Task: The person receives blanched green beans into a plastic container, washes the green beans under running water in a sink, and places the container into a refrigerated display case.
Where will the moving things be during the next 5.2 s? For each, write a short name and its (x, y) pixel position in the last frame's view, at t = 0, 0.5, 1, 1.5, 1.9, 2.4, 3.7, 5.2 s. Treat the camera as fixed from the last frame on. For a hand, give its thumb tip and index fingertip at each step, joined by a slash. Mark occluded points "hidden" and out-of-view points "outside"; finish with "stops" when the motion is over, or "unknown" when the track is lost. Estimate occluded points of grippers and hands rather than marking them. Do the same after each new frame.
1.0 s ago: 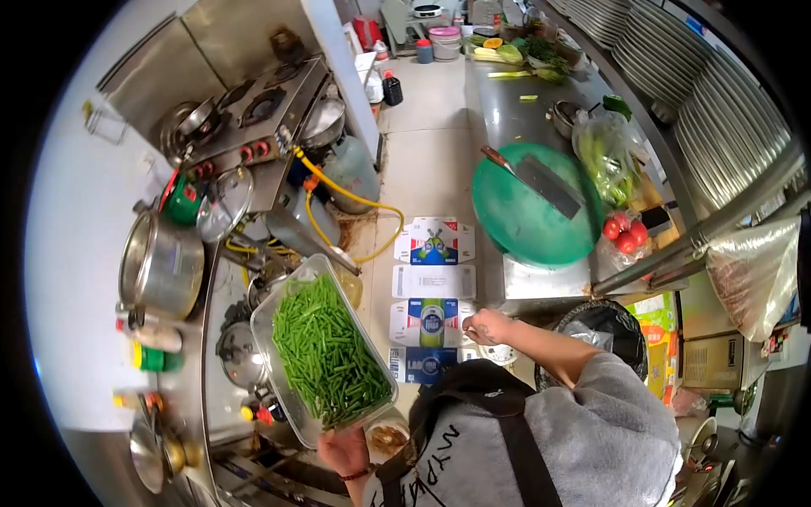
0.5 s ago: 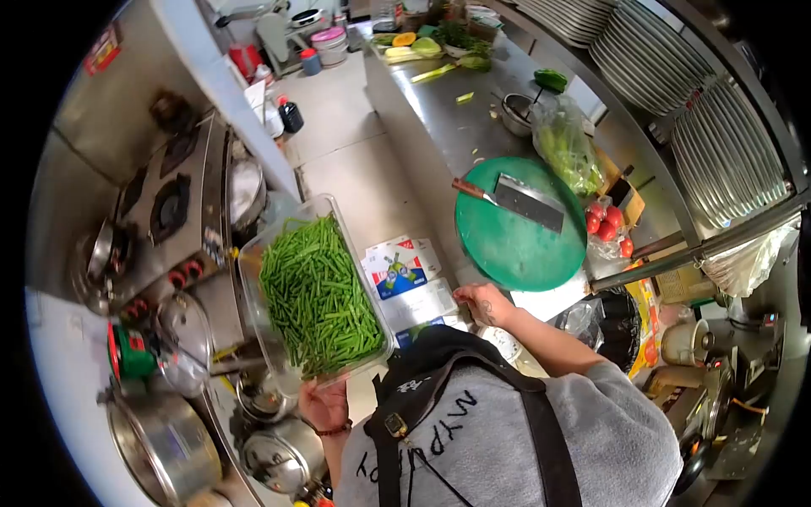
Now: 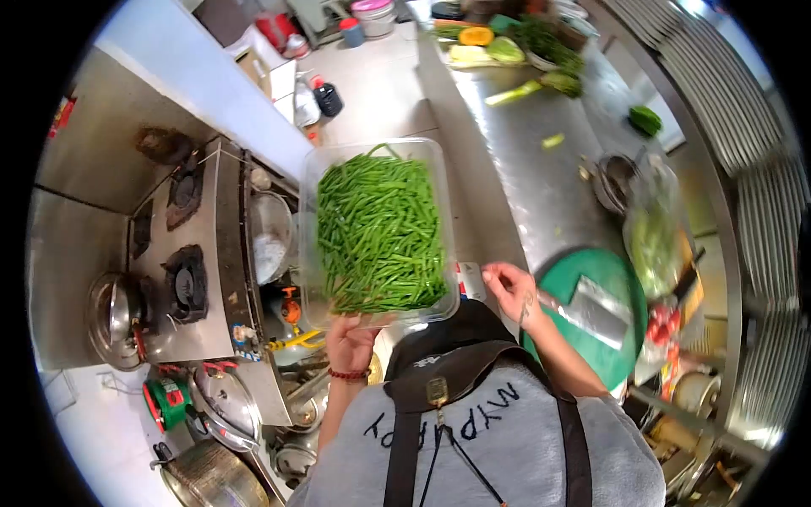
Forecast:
clear plastic container of green beans: (379, 233) (347, 86) (316, 20) (300, 27) (304, 23) (304, 38) (171, 184) (99, 305)
left hand: (352, 323)/(352, 297) (319, 134)/(328, 121) (291, 35)/(301, 32) (300, 33)/(301, 34) (320, 23)/(316, 26) (335, 25)/(325, 33) (185, 168)/(182, 177) (135, 354)/(136, 357)
right hand: (488, 275)/(486, 271) (391, 80)/(380, 86) (398, 4)/(397, 5) outside outside outside (171, 130)/(169, 134) (103, 295)/(104, 295)

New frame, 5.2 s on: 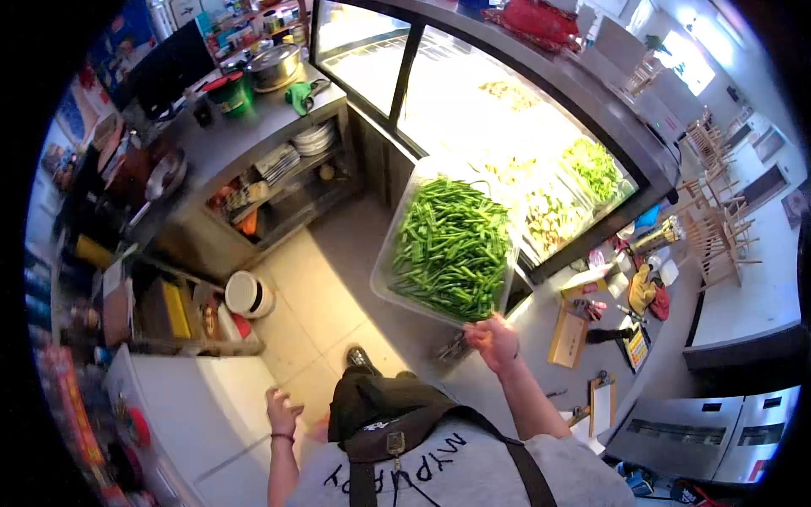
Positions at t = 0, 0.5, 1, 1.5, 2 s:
clear plastic container of green beans: (449, 246) (469, 141) (442, 45) (436, 49) (421, 47)
left hand: (288, 398)/(282, 389) (267, 314)/(260, 310) (297, 323)/(299, 323) (319, 216)/(318, 216) (324, 252)/(321, 249)
right hand: (481, 322)/(478, 314) (486, 178)/(476, 180) (452, 58)/(448, 58) (441, 54)/(438, 58) (428, 60)/(431, 54)

